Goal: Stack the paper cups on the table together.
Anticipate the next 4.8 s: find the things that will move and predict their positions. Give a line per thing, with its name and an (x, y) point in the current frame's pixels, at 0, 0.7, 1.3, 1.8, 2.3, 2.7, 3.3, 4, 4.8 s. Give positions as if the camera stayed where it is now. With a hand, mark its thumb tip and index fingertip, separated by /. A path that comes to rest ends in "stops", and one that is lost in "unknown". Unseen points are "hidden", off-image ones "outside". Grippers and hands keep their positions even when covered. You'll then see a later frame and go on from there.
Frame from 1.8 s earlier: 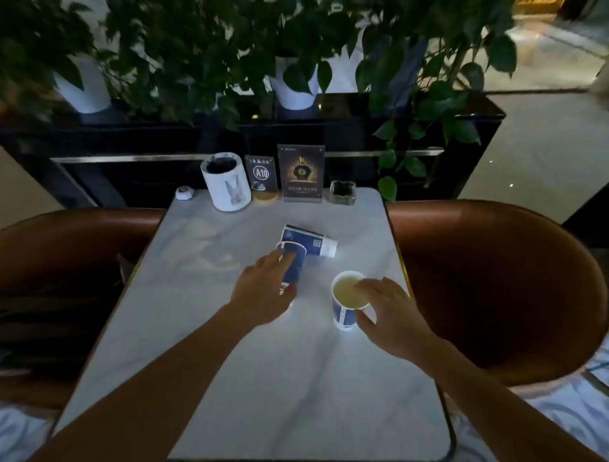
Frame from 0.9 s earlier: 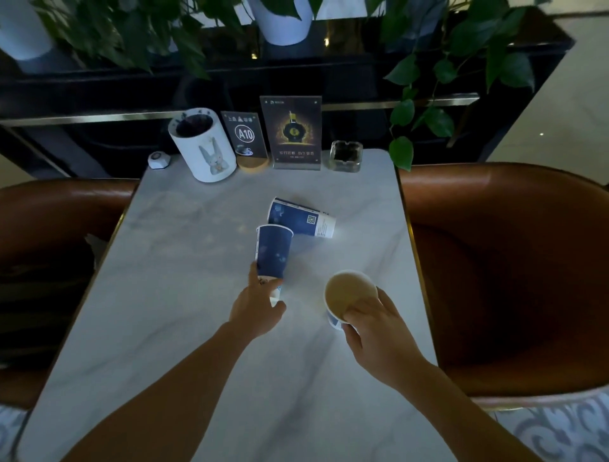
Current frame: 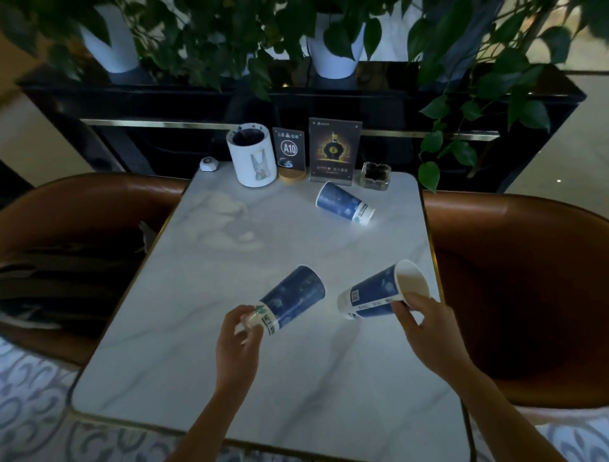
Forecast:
blue paper cup: (287, 300) (275, 341) (295, 349) (317, 340) (309, 316) (279, 284) (265, 273) (257, 312) outside
blue paper cup: (383, 291) (377, 297) (374, 314) (369, 319) (348, 284) (307, 266) (288, 257) (285, 288) (238, 394)
blue paper cup: (344, 204) (344, 204) (344, 204) (344, 204) (344, 204) (344, 204) (339, 170) (327, 187) hidden
left hand: (257, 327)/(257, 312) (234, 361)/(233, 355) (263, 389)/(247, 341) (283, 386)/(271, 339) (285, 360)/(271, 318) (261, 336)/(247, 303) (254, 326)/(238, 297) (242, 369)/(226, 337) outside
right hand: (395, 305)/(397, 296) (412, 292)/(405, 291) (404, 303)/(395, 308) (371, 304)/(354, 314) (344, 283)/(333, 298) (356, 225)/(354, 223) (359, 204)/(368, 184) (344, 221)/(357, 200) (229, 393)/(261, 346)

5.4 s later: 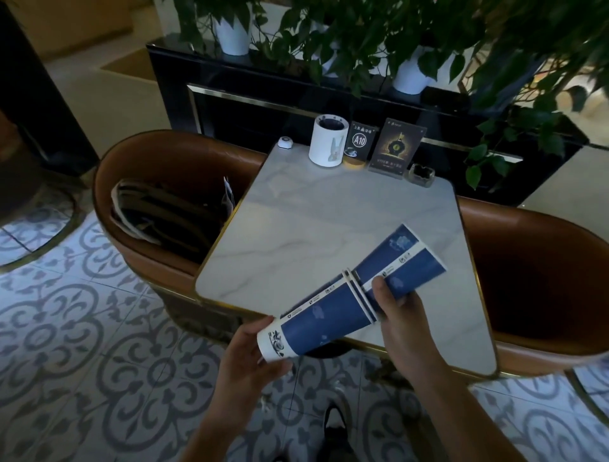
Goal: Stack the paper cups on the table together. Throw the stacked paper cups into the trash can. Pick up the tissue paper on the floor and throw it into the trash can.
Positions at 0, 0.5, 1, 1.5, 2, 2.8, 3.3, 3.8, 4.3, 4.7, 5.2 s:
blue paper cup: (316, 320) (303, 321) (318, 333) (332, 346) (449, 397) outside outside (476, 458) hidden hidden hidden
blue paper cup: (361, 296) (351, 294) (374, 317) (392, 333) (515, 408) outside outside outside hidden hidden hidden
blue paper cup: (395, 269) (374, 273) (380, 313) (400, 333) (518, 410) outside outside outside stops
left hand: (294, 366)/(274, 325) (281, 374)/(264, 330) (289, 382)/(277, 331) (299, 386)/(294, 336) (401, 418)/(406, 370) (517, 451)/(514, 443) (489, 460)/(474, 443) outside (467, 454)/(470, 460) (397, 425)/(402, 428) (300, 416)/(303, 418)
right hand: (371, 279)/(376, 266) (371, 326)/(366, 309) (367, 320)/(372, 274) (378, 371)/(382, 304) (496, 438)/(501, 377) outside outside outside outside (440, 461)/outside (349, 426)/(350, 430)

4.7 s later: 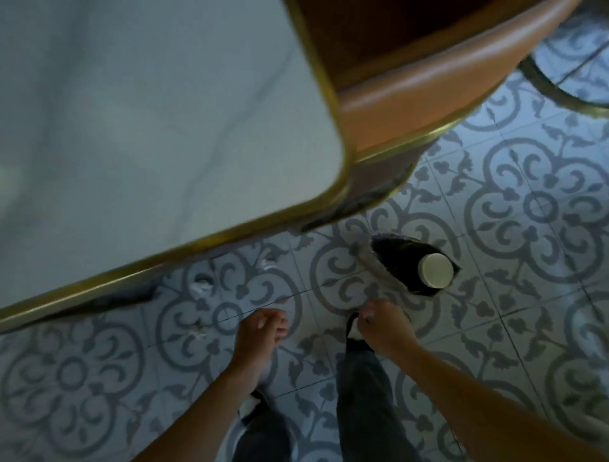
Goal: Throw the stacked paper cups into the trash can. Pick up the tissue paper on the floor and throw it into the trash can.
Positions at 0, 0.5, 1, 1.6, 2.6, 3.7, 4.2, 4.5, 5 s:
crumpled white tissue: (197, 331) (197, 331) (197, 331) (205, 329) (184, 322) (205, 297) (205, 293) (209, 291) (202, 295)
left hand: (280, 318)/(288, 319) (137, 398)/(145, 396) (147, 406)/(152, 396) (194, 338)/(192, 322) (180, 322)/(180, 322) (187, 286)/(213, 288) (196, 284)/(210, 290) (204, 282)/(201, 293) (197, 287)/(192, 299)
right hand: (362, 315)/(358, 318) (223, 357)/(227, 359) (180, 362)/(181, 363) (197, 300)/(191, 298) (198, 289)/(193, 294) (196, 297)/(193, 296) (211, 282)/(211, 279) (254, 265)/(250, 267) (261, 270)/(263, 270)

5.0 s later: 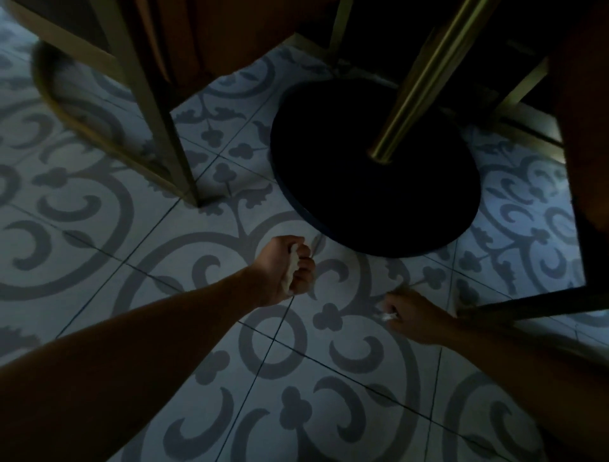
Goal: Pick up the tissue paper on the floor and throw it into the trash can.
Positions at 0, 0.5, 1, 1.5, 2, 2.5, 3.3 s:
crumpled white tissue: (291, 267) (174, 371) hidden hidden hidden hidden hidden
crumpled white tissue: (293, 265) (167, 375) hidden hidden hidden hidden hidden
crumpled white tissue: (387, 313) (316, 316) hidden hidden hidden hidden outside
left hand: (306, 247)/(294, 256) (190, 333)/(178, 350) unknown
right hand: (385, 318)/(395, 320) (307, 342)/(306, 337) unknown

